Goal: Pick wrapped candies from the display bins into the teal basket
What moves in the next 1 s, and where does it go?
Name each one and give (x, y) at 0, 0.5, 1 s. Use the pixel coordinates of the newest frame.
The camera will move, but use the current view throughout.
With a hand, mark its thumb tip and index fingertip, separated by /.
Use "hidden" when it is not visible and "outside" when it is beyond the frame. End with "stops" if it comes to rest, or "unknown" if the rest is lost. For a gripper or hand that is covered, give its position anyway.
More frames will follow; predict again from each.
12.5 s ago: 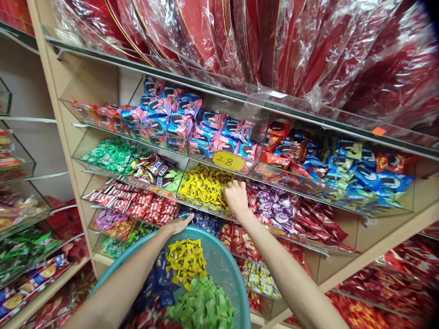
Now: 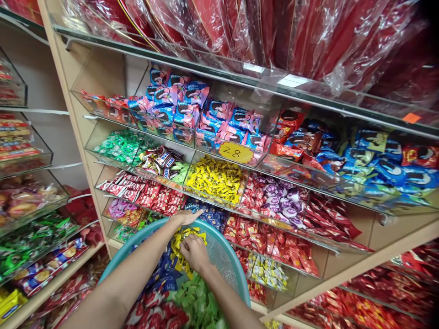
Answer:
yellow wrapped candies: (184, 241) (195, 229) hidden
right hand: (183, 244)/(183, 249) (194, 233)/(193, 239) (224, 191)/(224, 194)

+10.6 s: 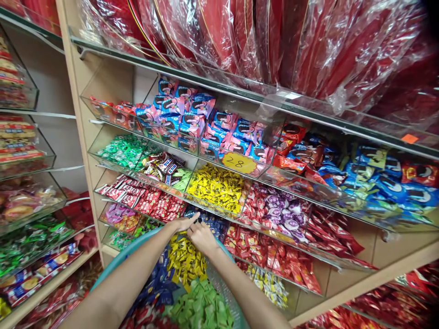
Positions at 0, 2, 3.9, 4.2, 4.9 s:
teal plastic basket: (173, 289) (157, 292) (175, 269) (178, 269) (177, 274)
left hand: (200, 216)/(190, 224) (174, 223)/(162, 233) (197, 225)/(195, 229) (199, 230)/(192, 234) (200, 233)/(194, 233)

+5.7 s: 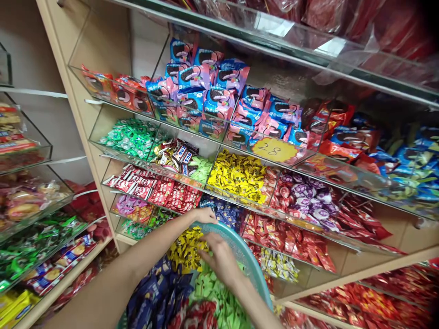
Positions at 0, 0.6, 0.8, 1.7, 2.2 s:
teal plastic basket: (195, 283) (198, 272) (199, 271) (197, 282) (198, 279)
yellow wrapped candies: hidden hidden hidden (235, 198) (182, 242)
right hand: (203, 247)/(199, 241) (189, 251)/(188, 242) (240, 194)/(240, 190) (232, 205)/(236, 207) (178, 253)/(181, 248)

